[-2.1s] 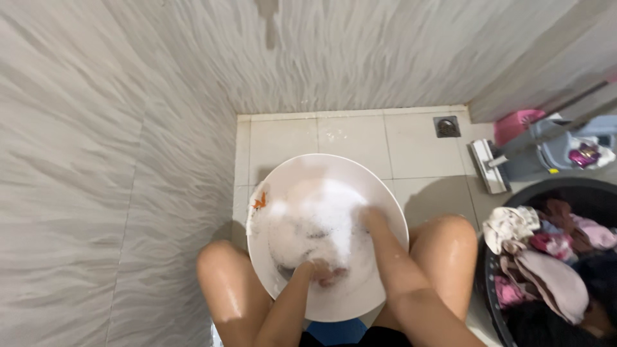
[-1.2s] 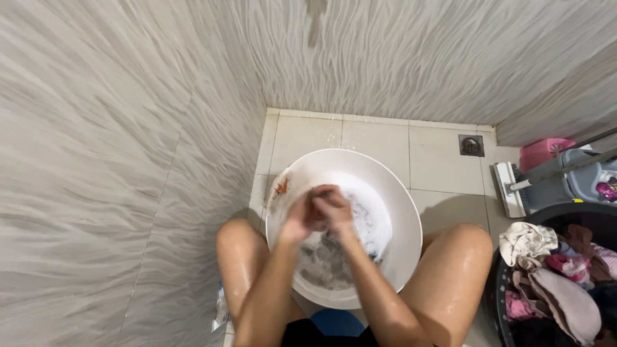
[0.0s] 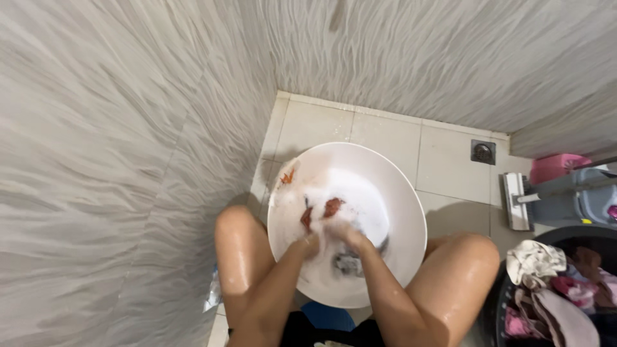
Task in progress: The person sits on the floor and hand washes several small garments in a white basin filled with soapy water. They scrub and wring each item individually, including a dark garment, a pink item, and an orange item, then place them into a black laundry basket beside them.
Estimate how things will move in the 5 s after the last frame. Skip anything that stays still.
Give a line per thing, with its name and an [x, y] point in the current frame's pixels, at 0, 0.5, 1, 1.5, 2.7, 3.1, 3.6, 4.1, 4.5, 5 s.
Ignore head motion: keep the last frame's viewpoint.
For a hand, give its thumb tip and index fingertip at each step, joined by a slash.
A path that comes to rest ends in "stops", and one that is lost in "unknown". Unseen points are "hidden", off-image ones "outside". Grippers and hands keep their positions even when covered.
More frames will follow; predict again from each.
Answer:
orange garment: [321, 213] [342, 217] [363, 243] [334, 217] [347, 215] [346, 228] [356, 229] [348, 228] [340, 207] [355, 245]
left hand: [331, 236]/[325, 240] [328, 193]/[339, 197] [351, 261]/[350, 263] [347, 210]/[355, 213] [343, 200]/[348, 208] [319, 209]/[320, 213] [359, 212]/[364, 225] [343, 203]/[339, 211] [357, 189]/[356, 195] [363, 223]/[367, 227]
right hand: [319, 233]/[318, 239] [363, 203]/[359, 200] [401, 145]/[399, 155] [358, 242]/[347, 201] [350, 186]/[350, 187] [375, 217]/[382, 222] [359, 179]/[361, 187] [375, 202]/[375, 212] [344, 190]/[343, 196] [346, 199]/[342, 195]

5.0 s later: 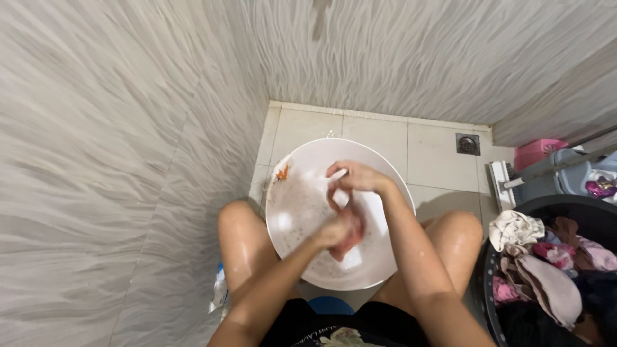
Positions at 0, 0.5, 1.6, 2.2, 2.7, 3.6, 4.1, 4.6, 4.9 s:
orange garment: [348, 227] [320, 196] [310, 219] [308, 204] [341, 210] [328, 211] [345, 209] [320, 198] [324, 189]
left hand: [354, 205]/[358, 210] [298, 175]/[314, 177] [290, 200]/[296, 204] [300, 193]/[313, 197] [338, 194]/[343, 194] [330, 186]/[338, 190] [358, 191]/[356, 200] [324, 185]/[330, 180] [338, 180]/[340, 181]
right hand: [337, 185]/[334, 182] [342, 196]/[337, 190] [360, 196]/[360, 203] [310, 214]/[305, 211] [337, 177]/[337, 179] [336, 182]/[335, 185] [338, 188]/[331, 179] [335, 186]/[326, 189] [325, 179]/[327, 183]

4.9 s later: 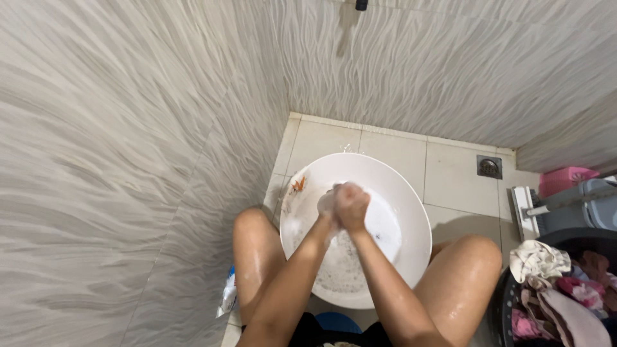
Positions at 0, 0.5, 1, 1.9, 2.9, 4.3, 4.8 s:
orange garment: [337, 200] [338, 220] [345, 211] [339, 203] [354, 210] [361, 213] [346, 234]
left hand: [352, 193]/[354, 193] [349, 215]/[345, 218] [327, 198]/[344, 205] [354, 228]/[345, 230] [350, 195]/[357, 196] [371, 204]/[368, 212] [362, 215]/[360, 215]
right hand: [340, 190]/[341, 194] [344, 186]/[344, 190] [350, 205]/[344, 195] [383, 204]/[381, 201] [352, 185]/[352, 182] [358, 188]/[358, 195] [356, 200]/[360, 213]

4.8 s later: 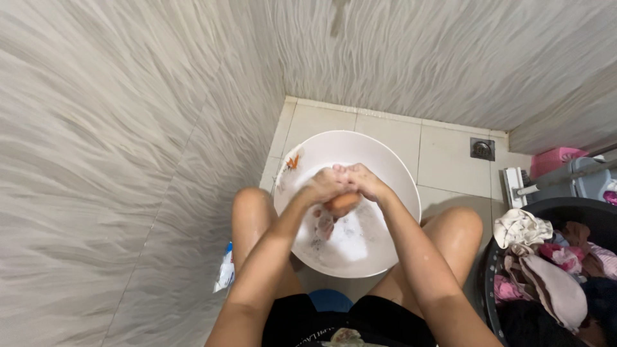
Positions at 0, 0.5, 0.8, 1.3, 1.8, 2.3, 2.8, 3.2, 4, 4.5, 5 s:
orange garment: [337, 205] [355, 198] [340, 187] [357, 194] [334, 166] [334, 217] [331, 198] [339, 195] [335, 171] [349, 192] [342, 192]
left hand: [352, 186]/[350, 187] [347, 171]/[354, 187] [352, 175]/[357, 177] [358, 196]/[361, 199] [318, 173]/[314, 174] [348, 236]/[345, 237] [332, 177]/[345, 183] [348, 167]/[356, 170] [314, 160]/[326, 155] [348, 174]/[346, 183] [328, 173]/[335, 177]
right hand: [347, 172]/[351, 186] [347, 179]/[349, 176] [348, 167]/[349, 170] [357, 145]/[358, 149] [352, 175]/[350, 169] [333, 248]/[330, 241] [328, 186]/[333, 176] [347, 161]/[350, 168] [334, 169]/[334, 164] [347, 168]/[353, 165] [370, 195]/[365, 196]

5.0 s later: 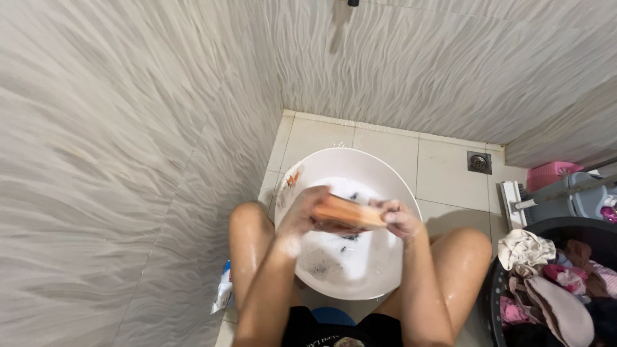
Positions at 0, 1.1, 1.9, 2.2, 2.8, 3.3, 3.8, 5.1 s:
orange garment: [345, 214] [352, 219] [340, 200] [373, 221] [348, 216] [329, 182] [337, 202] [330, 235]
left hand: [331, 194]/[338, 198] [329, 196]/[335, 199] [295, 163]/[314, 165] [345, 192]/[358, 200] [326, 186]/[325, 188] [304, 161]/[315, 171] [350, 193]/[347, 189] [333, 222]/[328, 228]
right hand: [374, 217]/[369, 217] [359, 180]/[355, 187] [399, 207]/[393, 204] [342, 194]/[344, 197] [374, 210]/[371, 202] [350, 201]/[348, 176] [337, 184]/[337, 178] [337, 213]/[334, 218]

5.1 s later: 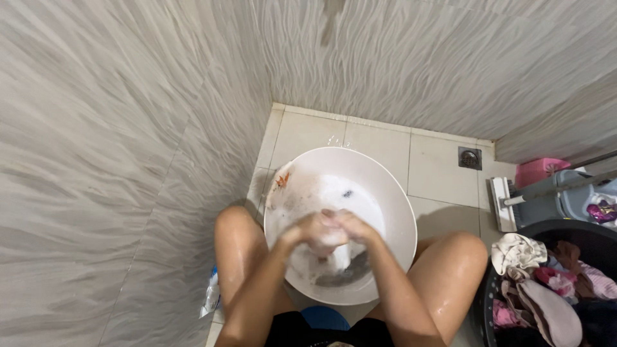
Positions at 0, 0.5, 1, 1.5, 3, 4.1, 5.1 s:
orange garment: [326, 241] [345, 213] [346, 211] [331, 216] [337, 208] [333, 185] [347, 224]
left hand: [330, 228]/[325, 234] [355, 200]/[360, 208] [342, 204]/[348, 212] [325, 199]/[329, 199] [312, 200]/[324, 200] [322, 171]/[324, 164] [337, 218]/[343, 217]
right hand: [334, 219]/[331, 224] [343, 187]/[343, 188] [361, 169]/[363, 175] [342, 207]/[345, 201] [352, 195]/[343, 194] [372, 183]/[370, 175] [359, 216]/[360, 219]

